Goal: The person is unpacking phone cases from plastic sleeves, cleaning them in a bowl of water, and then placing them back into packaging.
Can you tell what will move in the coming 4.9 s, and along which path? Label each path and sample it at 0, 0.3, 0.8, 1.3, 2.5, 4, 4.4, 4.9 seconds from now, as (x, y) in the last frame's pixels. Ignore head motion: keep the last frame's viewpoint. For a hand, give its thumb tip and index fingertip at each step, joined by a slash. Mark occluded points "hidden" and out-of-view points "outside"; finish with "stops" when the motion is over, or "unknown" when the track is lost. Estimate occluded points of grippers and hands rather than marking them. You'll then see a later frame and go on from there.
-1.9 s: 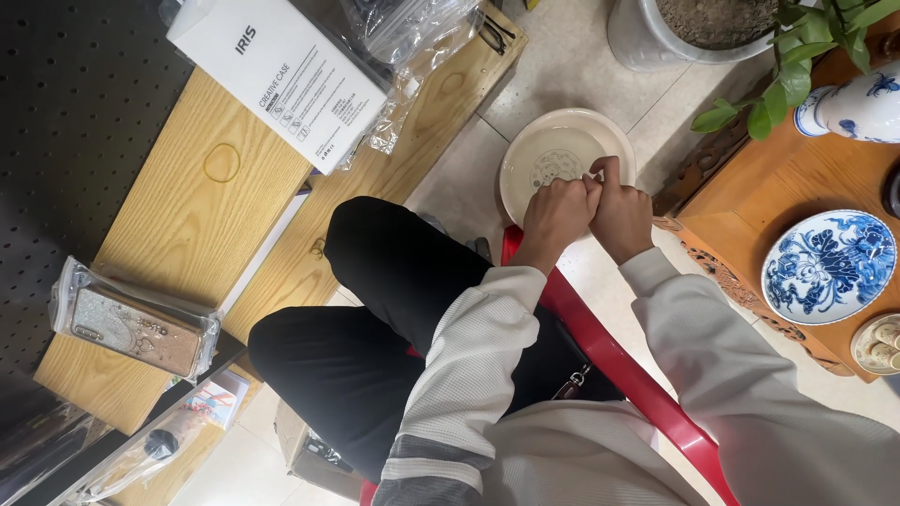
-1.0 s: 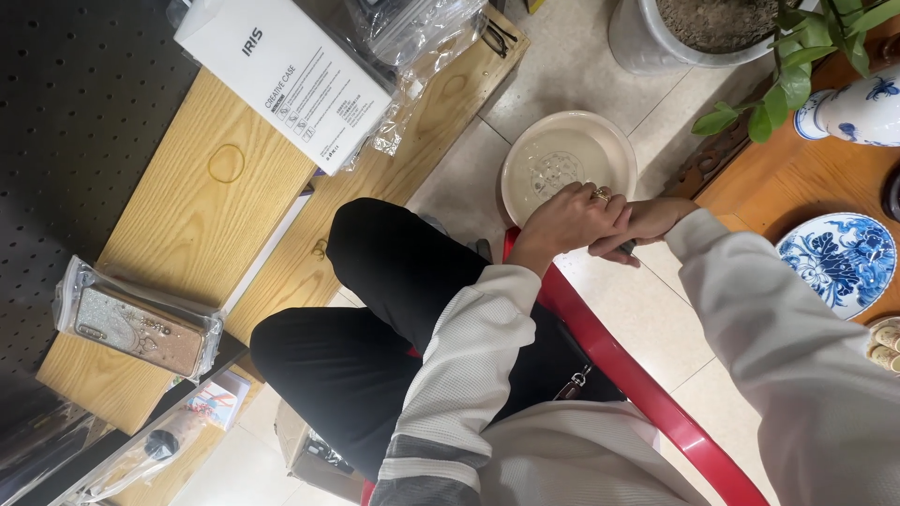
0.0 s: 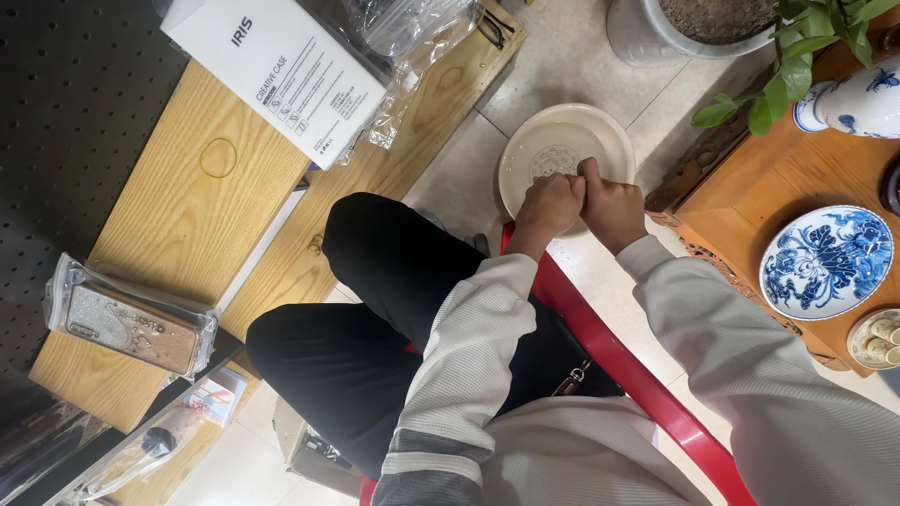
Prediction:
grey cleaning cloth: (596, 195) (601, 207) (609, 231) hidden hidden hidden hidden hidden
left hand: (574, 180)/(572, 206) (576, 178)/(568, 203) (629, 203)/(609, 206) (601, 188)/(590, 207) (578, 176)/(572, 201) stops
right hand: (580, 182)/(587, 179) (579, 191)/(581, 175) (619, 247)/(604, 234) (586, 211)/(583, 203) (574, 176)/(590, 180) stops

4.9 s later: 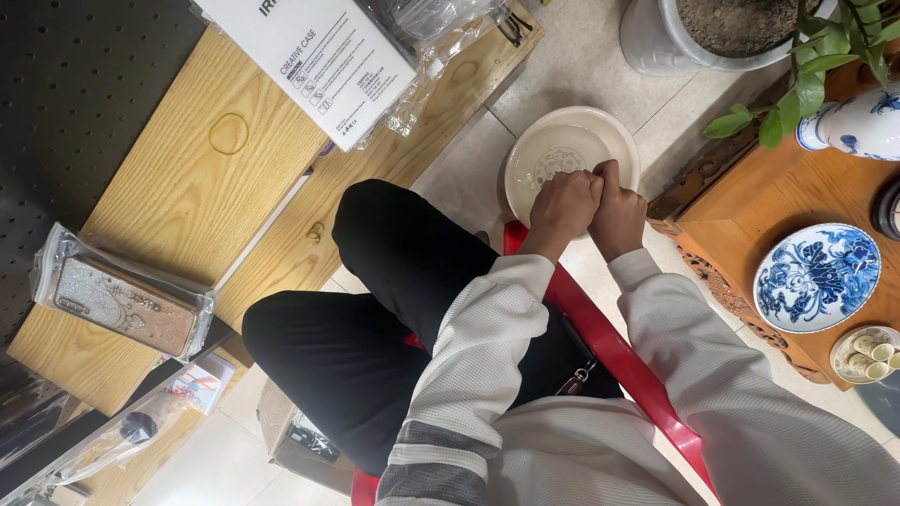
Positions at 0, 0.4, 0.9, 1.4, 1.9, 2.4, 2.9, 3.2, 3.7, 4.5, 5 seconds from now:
grey cleaning cloth: hidden (593, 175) (636, 176) (527, 204) (315, 342) (314, 364) (312, 397) (342, 397) (351, 412) (308, 372) (337, 344)
left hand: (595, 175)/(583, 201) (591, 173)/(581, 203) (569, 176)/(555, 156) (462, 293)/(468, 280) (300, 342)/(322, 308) (317, 356)/(334, 351) (300, 408)/(308, 406) (323, 400)/(297, 399) (352, 408)/(350, 354) (278, 379)/(260, 361) (296, 342)/(301, 325)
right hand: (585, 180)/(600, 181) (586, 179)/(594, 178) (624, 180)/(642, 153) (501, 227)/(543, 197) (294, 421)/(306, 374) (315, 406)/(317, 376) (329, 388)/(319, 382) (334, 400)/(338, 400) (324, 455)/(286, 401) (341, 386)/(296, 341) (336, 346)/(315, 304)

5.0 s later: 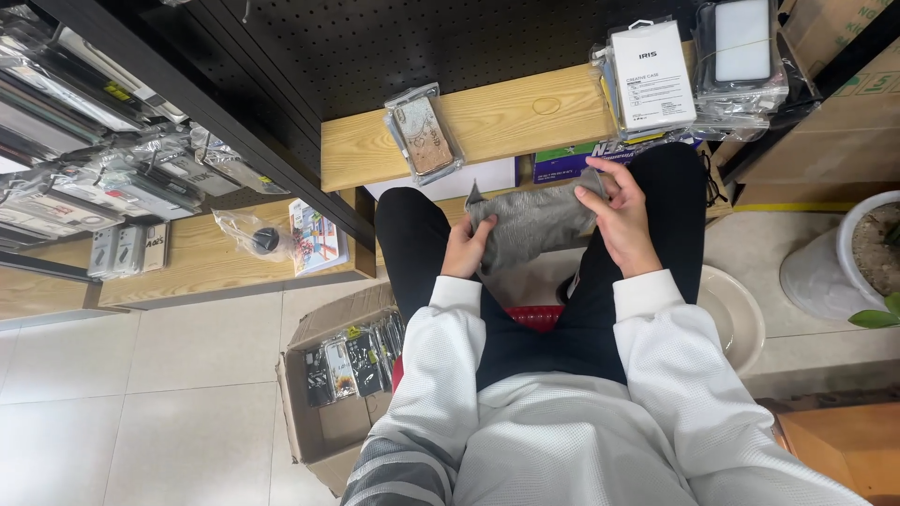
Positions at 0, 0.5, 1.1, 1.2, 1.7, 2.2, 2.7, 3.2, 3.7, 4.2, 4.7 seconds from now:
grey cleaning cloth: (534, 221) (527, 223) (525, 206) (528, 206) (531, 218) (531, 220) (542, 226) (514, 233) (530, 217) (530, 226) (531, 231)
left hand: (496, 215)/(495, 217) (489, 220)/(457, 184) (470, 205)/(465, 203) (470, 205)/(468, 204) (482, 217)/(465, 209) (497, 206)/(523, 205) (523, 220)/(505, 199) (502, 208)/(500, 209) (519, 221)/(504, 194) (500, 218)/(499, 218) (505, 216)/(494, 205)
right hand: (576, 187)/(591, 156) (569, 198)/(577, 171) (582, 187)/(583, 184) (582, 185)/(581, 184) (581, 195)/(586, 183) (517, 224)/(526, 193) (561, 208)/(551, 184) (545, 195)/(535, 203) (539, 209)/(542, 188) (550, 215)/(554, 214) (569, 199)/(549, 208)

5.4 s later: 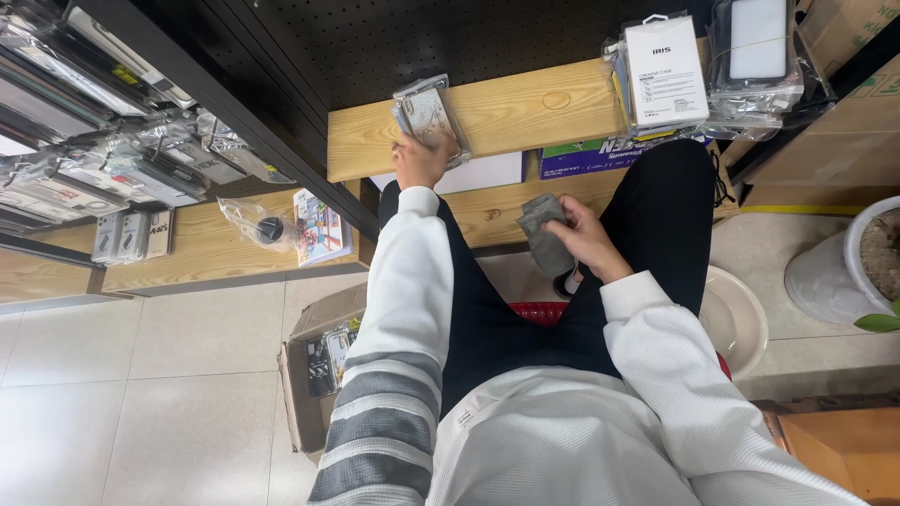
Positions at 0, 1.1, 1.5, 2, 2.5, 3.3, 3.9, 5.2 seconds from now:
grey cleaning cloth: (546, 233) (570, 207) (541, 228) (534, 235) (539, 228) (563, 212) (571, 207) (531, 232)
glittery gold phone case in plastic sleeve: (429, 121) (540, 195) (518, 191) (512, 188) (527, 192) (537, 209) (541, 216) (535, 205)
left hand: (447, 136)/(415, 143) (533, 224)/(519, 196) (503, 211)/(511, 202) (498, 211)/(508, 207) (512, 215)/(522, 211) (514, 201)/(520, 204) (505, 196)/(538, 208) (500, 193)/(506, 195)
right hand: (544, 226)/(542, 214) (557, 206)/(560, 197) (532, 232)/(524, 218) (526, 245)/(515, 230) (529, 236)/(520, 218) (549, 212)/(544, 191) (562, 204)/(559, 186) (528, 241)/(516, 222)

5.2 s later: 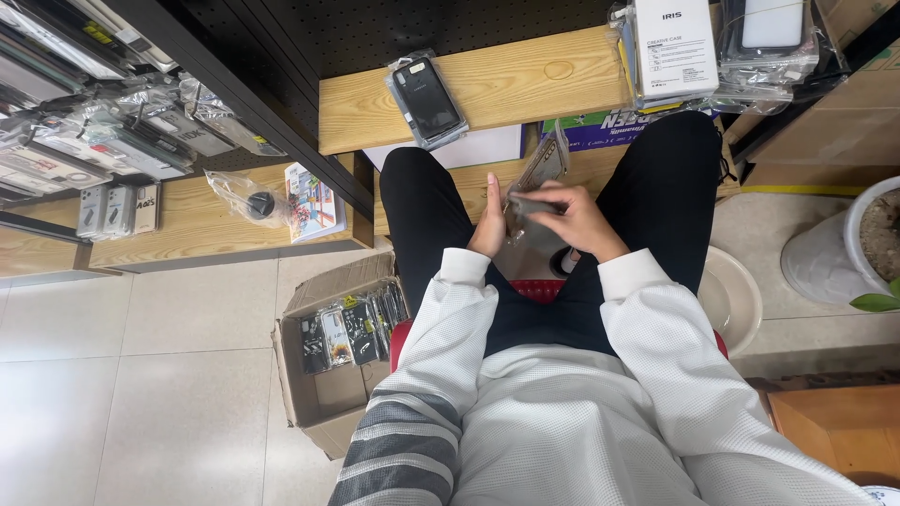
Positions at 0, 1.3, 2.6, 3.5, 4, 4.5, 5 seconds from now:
grey cleaning cloth: (532, 207) (543, 197) (548, 196) (553, 196) (566, 186) (558, 186) (567, 176)
glittery gold phone case in plastic sleeve: (536, 179) (519, 168) (537, 183) (537, 182) (540, 188) (545, 182) (538, 177)
left hand: (501, 165)/(506, 168) (494, 170)/(508, 164) (509, 175)/(531, 184) (502, 175)/(535, 180) (504, 175)/(535, 181) (537, 197)/(549, 185) (517, 188)/(529, 168)
right hand: (528, 217)/(516, 197) (533, 203)/(526, 183) (539, 196)/(535, 177) (544, 194)/(539, 178) (558, 181)/(557, 163) (551, 185)/(546, 162) (560, 181)/(555, 157)

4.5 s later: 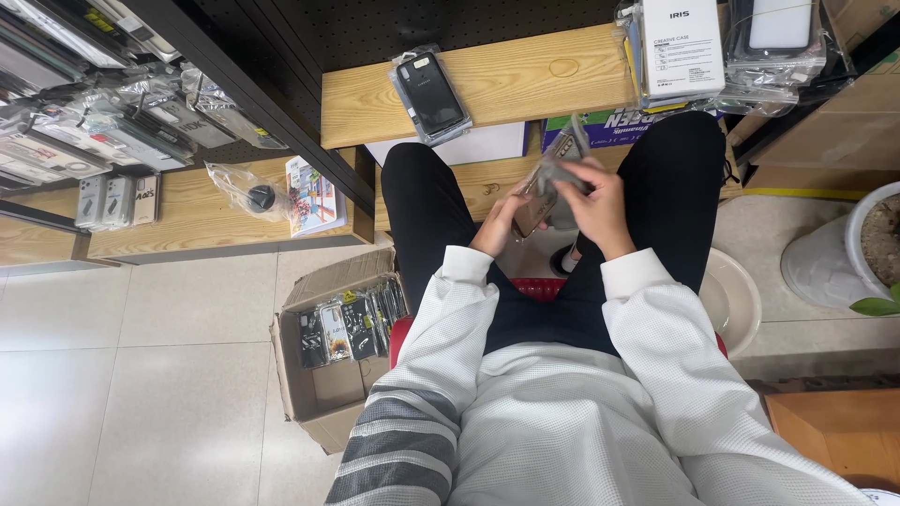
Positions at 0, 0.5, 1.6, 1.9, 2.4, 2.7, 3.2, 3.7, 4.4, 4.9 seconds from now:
grey cleaning cloth: (561, 183) (571, 173) (549, 190) (581, 167) (582, 170) (598, 157) (597, 157) (594, 162) (592, 164) (558, 185)
glittery gold phone case in plastic sleeve: (548, 179) (541, 173) (512, 159) (530, 168) (541, 169) (557, 185) (557, 188) (549, 182) (540, 174) (520, 166)
left hand: (540, 193)/(552, 182) (520, 184)/(532, 164) (477, 175)/(486, 158) (491, 177)/(505, 161) (522, 204)/(520, 153) (538, 223)/(546, 174) (541, 229)/(556, 176) (529, 219)/(543, 166) (523, 202)/(530, 156) (501, 170)/(505, 152)
right hand: (554, 182)/(549, 158) (563, 178)/(559, 154) (539, 196)/(532, 177) (573, 169)/(571, 150) (576, 169)/(574, 152) (591, 160)/(591, 148) (590, 156)/(590, 143) (584, 162)/(586, 148) (584, 163)/(583, 147) (552, 187)/(548, 171)

